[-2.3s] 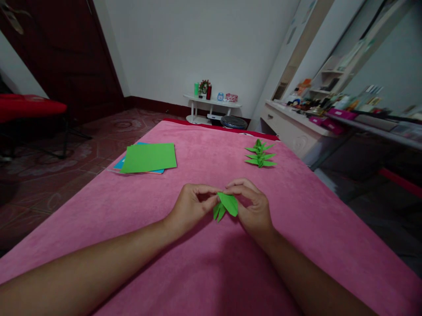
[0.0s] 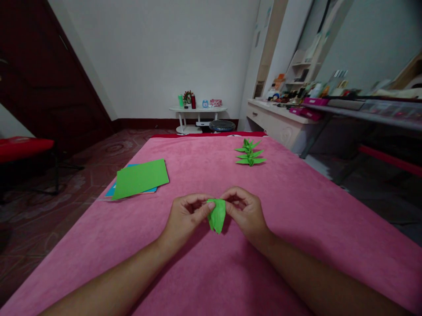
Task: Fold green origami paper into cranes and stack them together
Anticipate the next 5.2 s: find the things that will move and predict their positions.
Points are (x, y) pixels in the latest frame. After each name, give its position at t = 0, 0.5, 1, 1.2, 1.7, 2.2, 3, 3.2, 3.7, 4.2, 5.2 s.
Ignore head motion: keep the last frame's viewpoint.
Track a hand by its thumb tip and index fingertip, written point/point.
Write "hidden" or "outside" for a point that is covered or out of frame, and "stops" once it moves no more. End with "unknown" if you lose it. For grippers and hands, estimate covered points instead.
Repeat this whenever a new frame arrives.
folded green origami paper: (217, 213) (215, 213) (214, 211) (215, 210) (215, 213) (215, 213) (214, 222) (213, 220) (217, 205) (212, 197) (211, 199)
left hand: (217, 205)/(216, 203) (215, 203)/(215, 202) (213, 205)/(213, 201) (213, 205)/(214, 200) (213, 204)/(213, 203) (214, 203)/(214, 201) (214, 206)/(215, 213) (214, 204)/(211, 212) (220, 209)/(219, 211) (211, 197)/(210, 192) (213, 201)/(213, 206)
right hand: (222, 202)/(223, 202) (223, 202)/(223, 203) (222, 202)/(222, 202) (222, 201)/(225, 201) (220, 201)/(225, 200) (219, 200)/(222, 198) (215, 206)/(219, 210) (215, 204)/(219, 206) (223, 194)/(227, 198) (214, 203)/(221, 203) (216, 202)/(218, 207)

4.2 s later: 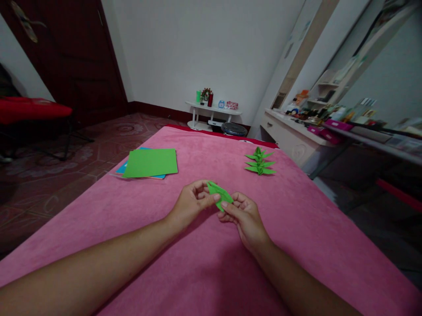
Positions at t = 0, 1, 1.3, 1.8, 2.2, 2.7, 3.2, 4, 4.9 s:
left hand: (222, 196)/(219, 190) (223, 201)/(221, 205) (223, 202)/(219, 205) (220, 194)/(217, 209) (229, 206)/(221, 215) (223, 194)/(222, 212) (217, 193)/(215, 200) (226, 207)/(221, 200) (219, 200)/(224, 202)
right hand: (223, 202)/(228, 204) (224, 202)/(225, 207) (222, 202)/(222, 211) (222, 202)/(221, 213) (226, 198)/(227, 207) (227, 197)/(226, 197) (220, 204)/(226, 188) (222, 208)/(221, 192) (225, 205)/(218, 195)

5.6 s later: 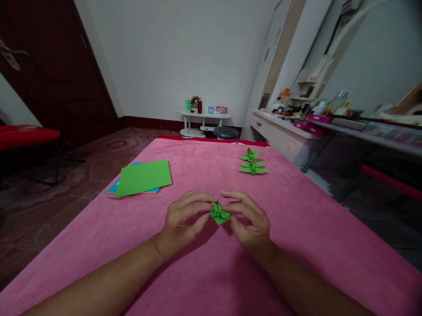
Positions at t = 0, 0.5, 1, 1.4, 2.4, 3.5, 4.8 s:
folded green origami paper: (220, 213) (219, 220) (218, 221) (218, 223) (222, 208) (219, 202) (217, 207)
left hand: (209, 213)/(218, 212) (210, 216)/(218, 216) (214, 215)/(219, 216) (213, 216)/(220, 218) (214, 213)/(212, 213) (221, 214)/(221, 219) (217, 207)/(218, 216)
right hand: (230, 214)/(223, 210) (231, 221)/(226, 221) (227, 224)/(225, 224) (230, 224)/(225, 227) (222, 215)/(223, 210) (220, 208)/(222, 199) (221, 211)/(213, 209)

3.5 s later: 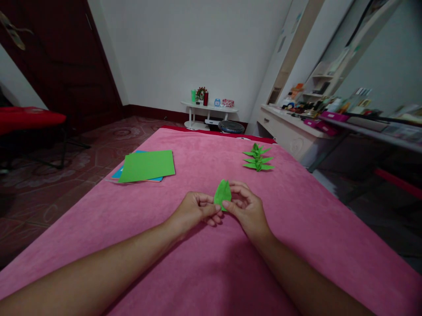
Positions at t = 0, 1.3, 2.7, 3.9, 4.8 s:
left hand: (225, 207)/(224, 212) (221, 200)/(221, 209) (222, 200)/(219, 211) (222, 200)/(219, 210) (224, 206)/(223, 204)
right hand: (224, 201)/(226, 192) (224, 205)/(217, 202) (223, 202)/(223, 204) (223, 199)/(224, 206) (225, 201)/(227, 196)

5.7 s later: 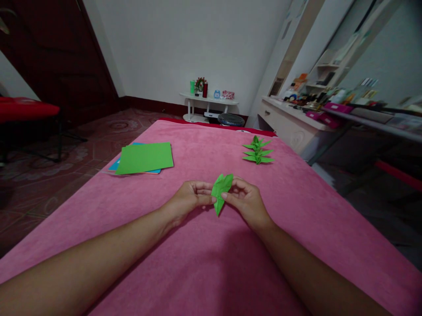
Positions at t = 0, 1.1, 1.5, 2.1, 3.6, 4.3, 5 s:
folded green origami paper: (220, 192) (220, 188) (222, 180) (222, 174) (224, 175) (224, 188) (224, 175)
left hand: (219, 201)/(221, 193) (217, 185)/(221, 193) (221, 185)/(222, 184) (221, 177)/(220, 177) (224, 175)/(221, 176) (220, 182)/(226, 178) (227, 175)/(223, 167)
right hand: (222, 194)/(223, 190) (225, 186)/(225, 186) (228, 181)/(228, 181) (227, 173)/(226, 177) (232, 172)/(230, 170) (225, 181)/(226, 185) (233, 179)/(228, 175)

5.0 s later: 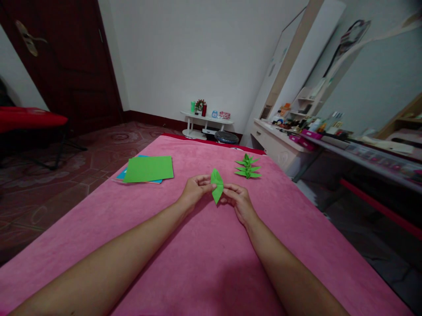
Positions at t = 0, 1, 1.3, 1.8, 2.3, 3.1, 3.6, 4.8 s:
left hand: (219, 186)/(216, 179) (219, 185)/(220, 181) (220, 187)/(221, 182) (224, 194)/(224, 189) (223, 194)/(223, 192) (221, 194)/(222, 195) (218, 193)/(221, 195) (219, 186)/(215, 176)
right hand: (224, 190)/(220, 187) (223, 190)/(220, 188) (221, 191)/(220, 187) (220, 192)/(222, 192) (221, 193)/(221, 194) (222, 192)/(219, 194) (219, 192)/(218, 193) (222, 190)/(222, 199)

